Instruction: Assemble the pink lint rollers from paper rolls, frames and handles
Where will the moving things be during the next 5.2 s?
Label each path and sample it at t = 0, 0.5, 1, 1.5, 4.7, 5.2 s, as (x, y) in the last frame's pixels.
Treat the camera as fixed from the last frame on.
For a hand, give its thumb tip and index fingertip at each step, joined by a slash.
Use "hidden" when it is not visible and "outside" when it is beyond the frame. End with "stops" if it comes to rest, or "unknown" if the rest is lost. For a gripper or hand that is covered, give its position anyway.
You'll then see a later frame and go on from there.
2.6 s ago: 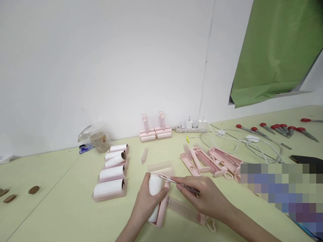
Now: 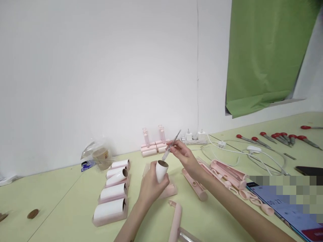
slim metal prying tool: (173, 143) (165, 176) (171, 147) (166, 161) hidden (193, 203)
white paper roll: (161, 171) (144, 153) (168, 185) (154, 181) (136, 163) (136, 163)
pink roller frame: (176, 222) (176, 222) (176, 222) (176, 222) hidden (145, 195)
clear tube handle: (188, 237) (188, 237) (188, 237) (188, 237) hidden (171, 223)
translucent pink roller cover: (168, 191) (168, 191) (168, 193) (153, 189) (137, 167) (137, 167)
left hand: (164, 174)/(162, 165) (147, 150)/(141, 146) (172, 193)/(170, 178) (150, 189)/(154, 177) unknown
right hand: (171, 147)/(167, 145) (162, 163)/(158, 160) (164, 148)/(161, 149) (161, 158)/(161, 154) (194, 193)/(190, 184) (177, 238)/(167, 230)

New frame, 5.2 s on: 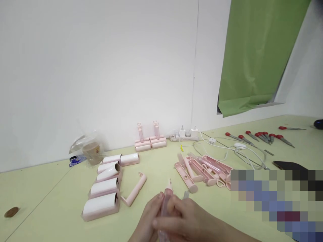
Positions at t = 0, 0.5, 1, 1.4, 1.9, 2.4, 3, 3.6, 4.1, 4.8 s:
slim metal prying tool: (186, 196) (172, 212) (173, 186) (167, 198) (219, 157) (198, 158) (179, 158) (158, 135) hidden hidden
pink roller frame: (136, 190) (136, 190) (136, 190) (136, 190) (136, 190) (148, 190) (176, 181) hidden hidden (171, 171)
clear tube handle: (165, 215) (151, 210) (149, 220) (160, 217) (122, 208) (148, 187) hidden hidden hidden hidden
pink heart-loop handle cap: (169, 187) (136, 184) (150, 188) (168, 206) (204, 160) (206, 161) hidden hidden hidden hidden
white paper roll: (159, 145) (159, 145) (159, 145) (159, 145) (159, 145) (159, 145) (159, 145) (156, 146) (160, 194) (151, 188)
pink roller frame: (158, 141) (158, 141) (158, 141) (158, 141) (158, 141) (158, 141) (158, 141) (155, 142) (158, 183) (163, 188)
clear tube handle: (157, 132) (157, 132) (157, 132) (157, 132) (157, 132) (157, 132) (157, 132) (156, 134) (161, 166) (193, 192)
pink heart-loop handle cap: (156, 124) (156, 124) (156, 124) (156, 124) (156, 124) (156, 124) (156, 124) (155, 126) (163, 145) (233, 200)
translucent pink roller cover: (159, 147) (159, 147) (159, 147) (159, 147) (159, 147) (159, 147) (159, 147) (156, 148) (159, 199) (154, 201)
left hand: (158, 189)/(168, 197) (144, 191)/(149, 196) (150, 194)/(155, 203) (162, 219)/(163, 215) (141, 200)/(135, 211) (151, 185)/(149, 186) (179, 175)/(173, 166) (171, 166)/(175, 167) (153, 194)/(137, 174) (138, 195)/(137, 182)
right hand: (170, 229)/(160, 222) (169, 214)/(161, 211) (173, 190)/(171, 200) (170, 213)/(164, 203) (204, 163)/(209, 173) (208, 168)/(203, 163) (180, 161)/(186, 166) (156, 135)/(157, 134) (157, 164)/(161, 162) (181, 195)/(176, 186)

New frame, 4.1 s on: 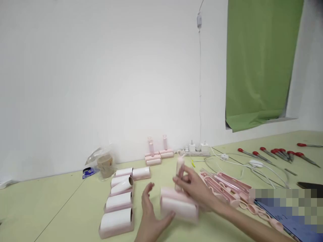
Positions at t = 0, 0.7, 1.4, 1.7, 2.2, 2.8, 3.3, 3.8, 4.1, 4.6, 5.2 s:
slim metal prying tool: hidden hidden (184, 220) (178, 220) (223, 220) (211, 224) (224, 212) (219, 210) (190, 215) stops
white paper roll: (179, 208) (170, 201) (160, 240) (167, 241) outside outside (221, 232) (185, 201) (166, 208) (166, 209) (167, 210)
pink roller frame: (178, 196) (182, 201) outside outside outside outside outside outside stops
clear tube handle: (179, 179) (215, 206) (189, 241) outside outside outside outside outside stops
pink heart-loop handle cap: (181, 159) (255, 215) hidden hidden hidden hidden hidden outside stops
translucent pink roller cover: (179, 214) (171, 218) (176, 213) stops
left hand: (169, 211)/(153, 187) (155, 210)/(152, 197) (171, 223)/(168, 217) (179, 228)/(177, 217) (214, 228)/(207, 221) (216, 232)/(207, 227) (224, 219)/(211, 214) (187, 203)/(182, 190) (164, 211)/(163, 196) (163, 212)/(163, 197) (163, 214)/(164, 198)
right hand: (174, 177)/(177, 176) (202, 210)/(196, 200) (192, 229)/(182, 226) (195, 234)/(180, 225) (226, 224)/(210, 209) outside/(211, 225) (244, 231)/(222, 213) (222, 213)/(209, 202) (191, 216)/(181, 208) stops

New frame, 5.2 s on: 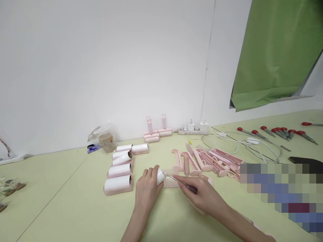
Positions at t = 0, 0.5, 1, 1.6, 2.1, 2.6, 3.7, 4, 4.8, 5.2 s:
slim metal prying tool: (181, 182) (179, 175) (186, 187) (144, 225) (174, 174) (200, 167) (181, 198) (183, 192) (203, 178) (185, 166)
white paper roll: (160, 177) (139, 168) (134, 168) (122, 168) (142, 164) (169, 173) (141, 154) stops
pink roller frame: (199, 207) (199, 207) (202, 202) (206, 200) (206, 200) (206, 200) (173, 184) (173, 183) (180, 176) (182, 184)
clear tube handle: (227, 210) (227, 210) (227, 210) (227, 210) (227, 210) (227, 210) (184, 200) (186, 194) (192, 178) (165, 186)
pink heart-loop handle cap: (258, 233) (258, 233) (258, 233) hidden hidden hidden hidden hidden hidden (167, 165)
translucent pink roller cover: (172, 179) (172, 179) (172, 179) (172, 179) (172, 179) (170, 180) (142, 159) stops
round pink end cap: (141, 227) (141, 227) (141, 227) (135, 232) hidden hidden hidden hidden hidden hidden
left hand: (157, 179)/(158, 168) (146, 167)/(139, 160) (143, 167)/(136, 162) (130, 162)/(123, 160) (146, 164)/(139, 157) (167, 180)/(168, 166) (176, 185)/(174, 183) (179, 181)/(176, 178) (176, 163)/(187, 176) (167, 172)/(169, 176)
right hand: (181, 183)/(172, 177) (180, 179)/(177, 179) (192, 197)/(198, 194) (149, 221)/(144, 211) (176, 173)/(173, 169) (196, 165)/(190, 167) (181, 203)/(190, 205) (183, 200)/(192, 204) (191, 181)/(182, 166) (190, 174)/(187, 179)

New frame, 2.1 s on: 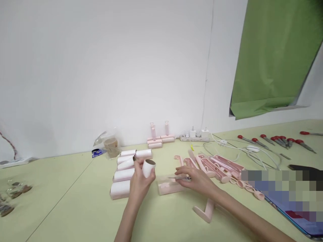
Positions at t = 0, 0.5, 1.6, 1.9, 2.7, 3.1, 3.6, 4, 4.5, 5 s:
slim metal prying tool: (179, 178) (204, 172) (185, 202) (188, 196) (207, 182) (189, 171) (192, 181) (197, 200) (250, 174) (223, 186)
white paper roll: (148, 168) (173, 178) (145, 159) stops
pink roller frame: (209, 207) (209, 207) (178, 188) (178, 187) (185, 180) (187, 188) stops
clear tube handle: (230, 212) (230, 212) (189, 203) (191, 197) (197, 181) (172, 188) (185, 195) (193, 211) (142, 186) (177, 180)
pink heart-loop handle cap: hidden hidden hidden hidden hidden (172, 169) (191, 194) (200, 216) (239, 172) hidden
translucent pink roller cover: (171, 186) (174, 185) (146, 164) stops
left hand: (152, 167)/(146, 161) (172, 184)/(172, 171) (181, 189)/(179, 188) (184, 185)/(180, 183) (181, 168)/(191, 180) (173, 176)/(174, 180) (186, 201)/(188, 198) (197, 222)/(186, 225) (150, 184)/(156, 192) (179, 183)/(176, 174)
right hand: (181, 177)/(177, 174) (199, 170)/(194, 172) (186, 207)/(194, 209) (188, 204)/(196, 208) (195, 185)/(186, 171) (195, 178)/(191, 183) (197, 192)/(188, 186) (200, 194)/(210, 215) (240, 166)/(233, 180) (229, 192)/(216, 176)

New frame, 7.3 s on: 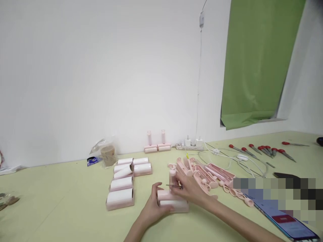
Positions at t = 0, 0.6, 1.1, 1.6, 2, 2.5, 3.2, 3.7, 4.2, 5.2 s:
slim metal prying tool: (174, 186) (176, 184) (178, 183) (176, 186) (191, 191) (193, 183) (182, 184) (173, 185) (172, 189) (173, 193)
white paper roll: (174, 204) (156, 188) (163, 191) (172, 199) (184, 201) (197, 196) (191, 160) (162, 186) (160, 189) (160, 192)
pink roller frame with heart-loop handle: (173, 194) (164, 194) (170, 198) (180, 209) (190, 213) (199, 207) (195, 183) (197, 180) stops
translucent pink roller cover: (175, 209) (175, 187) (172, 190) stops
left hand: (171, 207)/(162, 184) (160, 185)/(160, 189) (167, 194)/(164, 187) (176, 204)/(176, 193) (185, 203)/(182, 193) (194, 194)/(189, 190) (189, 162)/(181, 159) (161, 189)/(156, 184) (160, 193)/(156, 188) (159, 197)/(156, 191)
right hand: (174, 187)/(177, 186) (184, 188)/(180, 189) (183, 186)/(179, 185) (185, 192)/(175, 184) (207, 200)/(194, 190) (211, 197)/(194, 180) (201, 170)/(198, 165) (178, 188)/(173, 190) (179, 192)/(172, 191) (178, 194)/(173, 197)

